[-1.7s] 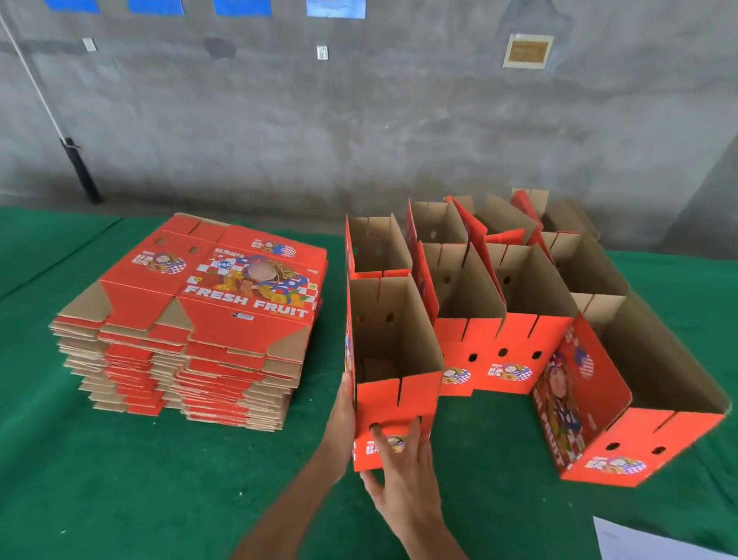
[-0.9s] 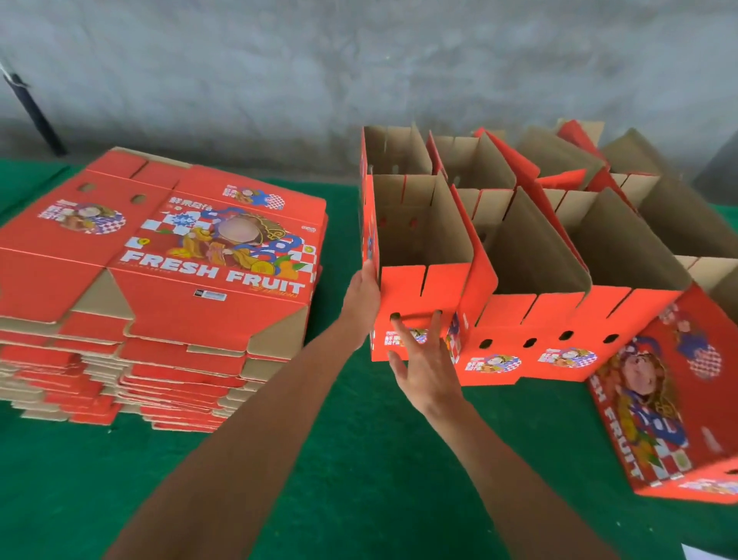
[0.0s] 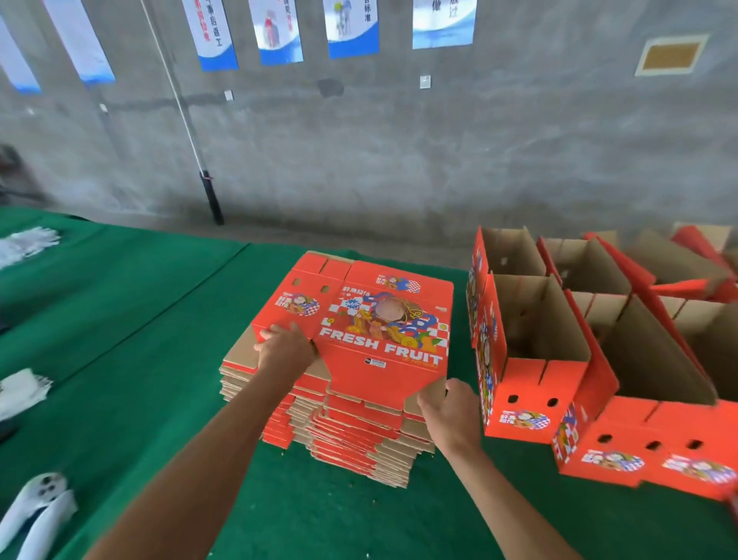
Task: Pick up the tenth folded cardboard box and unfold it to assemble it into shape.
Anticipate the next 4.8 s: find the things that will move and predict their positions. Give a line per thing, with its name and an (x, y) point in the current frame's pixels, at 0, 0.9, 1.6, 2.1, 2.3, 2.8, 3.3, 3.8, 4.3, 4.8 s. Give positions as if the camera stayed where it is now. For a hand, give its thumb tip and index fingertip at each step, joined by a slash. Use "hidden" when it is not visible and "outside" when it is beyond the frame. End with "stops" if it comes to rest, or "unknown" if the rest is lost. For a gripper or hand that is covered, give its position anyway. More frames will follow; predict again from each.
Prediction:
red fruit cardboard box: (352, 323) (539, 406) outside outside outside outside outside outside outside outside
left hand: (300, 336)/(282, 324) (401, 305)/(406, 282) (520, 557)/(539, 531) outside outside outside/(588, 534) outside outside outside/(648, 552) outside
right hand: (418, 393)/(426, 402) outside outside outside outside outside outside outside outside outside

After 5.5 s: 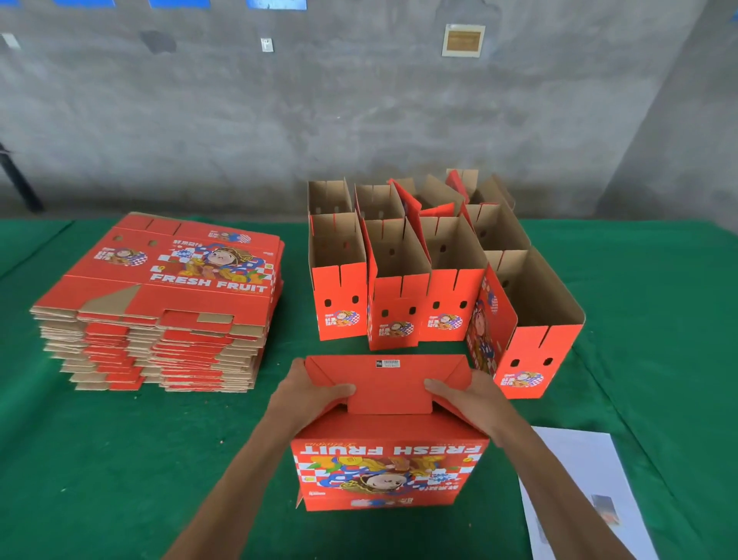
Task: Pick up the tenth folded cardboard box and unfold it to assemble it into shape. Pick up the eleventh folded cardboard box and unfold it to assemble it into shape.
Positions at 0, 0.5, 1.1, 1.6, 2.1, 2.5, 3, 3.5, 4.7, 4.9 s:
red fruit cardboard box: (387, 433) (386, 389) (356, 373) (381, 368) (392, 390) (424, 412) (469, 398) (475, 342) (464, 324) (464, 324)
red fruit cardboard box: (167, 271) (167, 271) (167, 271) (167, 271) (167, 271) (167, 271) (167, 271) (167, 271) (202, 283) (199, 284)
left hand: (356, 388)/(320, 375) (316, 330)/(305, 352) (308, 358)/(310, 354) (350, 363)/(374, 370) (362, 390)/(397, 391) (400, 426)/(401, 423) (439, 397)/(452, 403) (453, 323)/(452, 337) (138, 295)/(94, 278) (128, 288)/(76, 277)
right hand: (424, 378)/(429, 376) (474, 331)/(454, 337) (403, 434)/(408, 381) (389, 473)/(398, 425) (400, 498)/(398, 469) (416, 552)/(420, 517) (447, 510)/(455, 479) (459, 429)/(469, 405) (232, 315)/(247, 312) (224, 320)/(237, 313)

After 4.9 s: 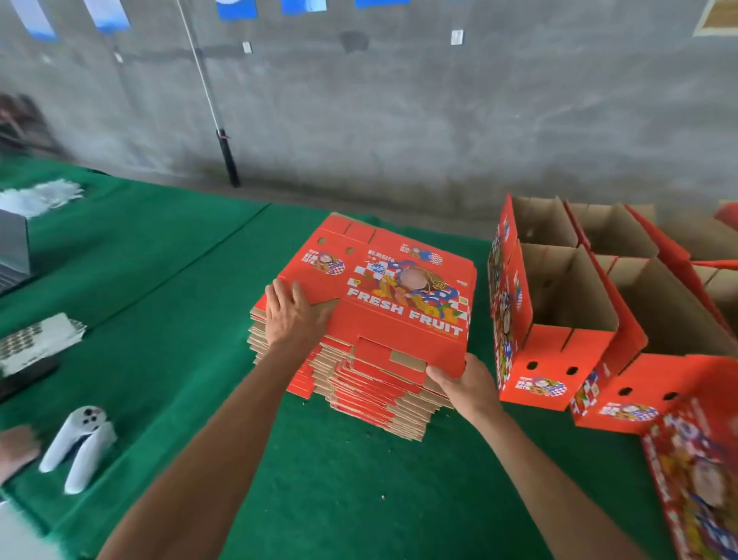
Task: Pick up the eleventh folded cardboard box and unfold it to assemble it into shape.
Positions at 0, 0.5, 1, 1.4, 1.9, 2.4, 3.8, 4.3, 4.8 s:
red fruit cardboard box: (371, 291) (376, 288) (398, 314) outside outside outside outside outside outside
left hand: (334, 304)/(291, 281) (290, 313)/(290, 294) (299, 256)/(312, 245) (575, 300)/(580, 313) outside/(715, 448) (506, 434)/(514, 458) (569, 535)/(603, 468) (514, 491)/(497, 407) (542, 538)/(557, 509)
right hand: (426, 368)/(437, 358) (454, 352)/(451, 354) (493, 417)/(503, 441) (590, 383)/(586, 311) outside outside outside outside/(731, 558) outside

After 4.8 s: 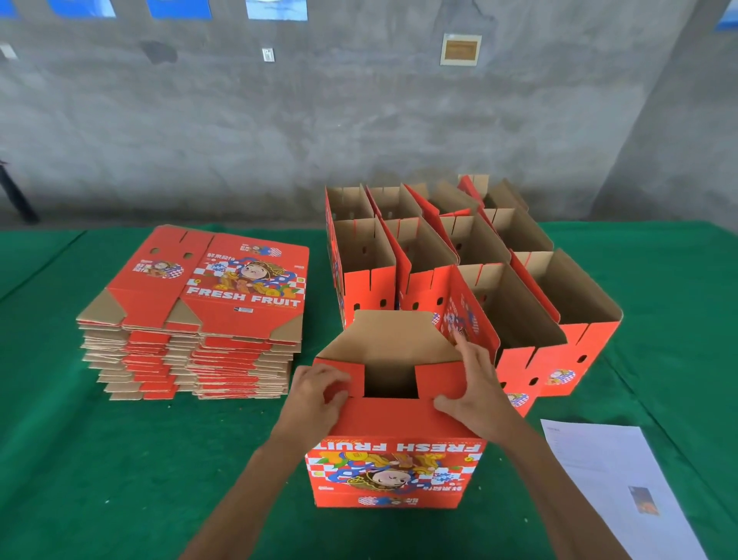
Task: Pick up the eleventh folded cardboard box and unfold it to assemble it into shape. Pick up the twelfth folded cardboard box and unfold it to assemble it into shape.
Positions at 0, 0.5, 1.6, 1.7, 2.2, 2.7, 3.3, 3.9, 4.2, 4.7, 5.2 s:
red fruit cardboard box: (392, 413) (392, 430) (385, 418) (390, 403) (432, 368) (448, 344) (456, 343) (449, 336) stops
red fruit cardboard box: (202, 285) (202, 285) (202, 285) (202, 285) (202, 285) (202, 285) (202, 285) (218, 296) (217, 293) (231, 277) (269, 301)
left hand: (346, 392)/(352, 371) (366, 390)/(353, 357) (317, 375)/(312, 375) (310, 369)/(311, 382) (391, 378)/(425, 396) (417, 354)/(442, 369) (425, 360)/(428, 370) (190, 295)/(142, 279) (182, 301)/(127, 284) (154, 294)/(154, 289) (146, 243)/(134, 282)
right hand: (432, 395)/(453, 334) (423, 397)/(434, 373) (460, 377)/(450, 409) (459, 371)/(457, 356) (412, 479)/(417, 434) (438, 433)/(444, 402) (455, 411)/(453, 398) (288, 326)/(293, 334) (282, 323)/(293, 334) (284, 305)/(297, 295) (373, 248)/(368, 232)

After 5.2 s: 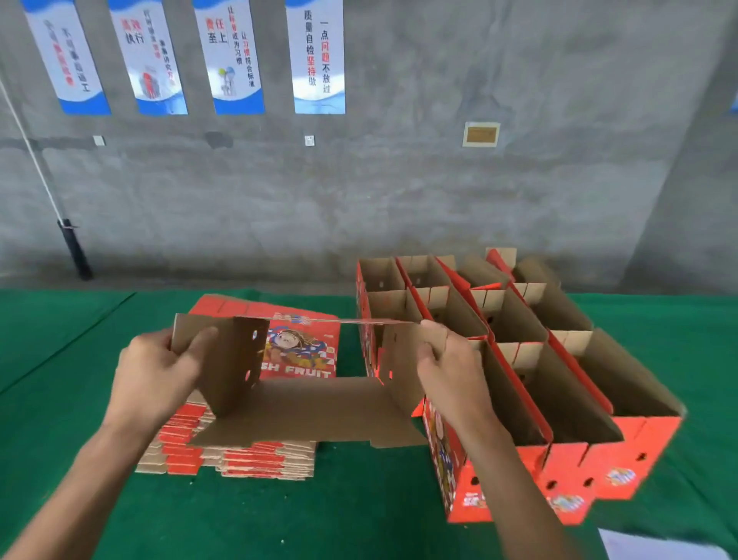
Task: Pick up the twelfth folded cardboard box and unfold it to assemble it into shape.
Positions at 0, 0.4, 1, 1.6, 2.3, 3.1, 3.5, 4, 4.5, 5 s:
red fruit cardboard box: (309, 381) (411, 481) (412, 546) outside outside outside (435, 558) outside outside outside
left hand: (212, 334)/(194, 370) (263, 415)/(280, 389) (318, 469)/(320, 464) outside/(338, 523) (361, 528)/(379, 475) (316, 515)/(308, 442) (395, 535)/(402, 483) (371, 518)/(391, 495) (416, 529)/(383, 462) (377, 493)/(359, 477)
right hand: (424, 341)/(418, 322) (545, 419)/(547, 434) (545, 466)/(554, 420) (535, 449)/(554, 435) (526, 464)/(520, 436) (477, 519)/(470, 470) (471, 513)/(470, 467) (506, 473)/(484, 479) (452, 514)/(458, 468) (518, 448)/(498, 494)

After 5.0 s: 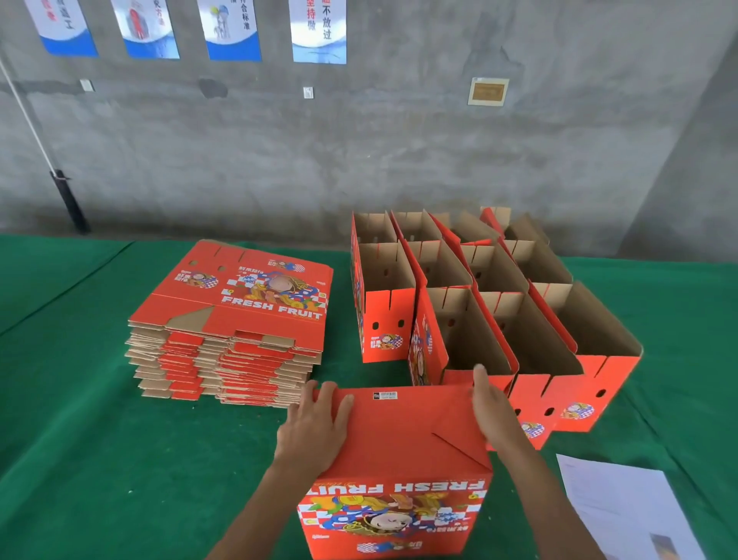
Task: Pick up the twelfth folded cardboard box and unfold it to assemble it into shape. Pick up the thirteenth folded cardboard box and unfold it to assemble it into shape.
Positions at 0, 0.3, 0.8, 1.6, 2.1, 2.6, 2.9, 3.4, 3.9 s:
red fruit cardboard box: (394, 468) (367, 461) (361, 431) (401, 373) (397, 338) (395, 330) stops
red fruit cardboard box: (239, 296) (239, 296) (239, 296) (239, 296) (239, 296) (239, 296) (244, 288) (236, 286) (237, 260)
left hand: (350, 396)/(337, 387) (304, 391)/(303, 397) (314, 384)/(327, 386) (363, 366)/(383, 377) (367, 339)/(399, 344) (317, 327)/(320, 316) (223, 303)/(184, 286) (197, 300)/(182, 288) (163, 258)/(154, 268)
right hand: (475, 363)/(456, 402) (437, 397)/(440, 456) (352, 467)/(350, 409) (378, 468)/(385, 422) (379, 419)/(384, 387) (342, 366)/(346, 362) (302, 341)/(307, 344) (300, 317)/(308, 323) (287, 268)/(318, 231)

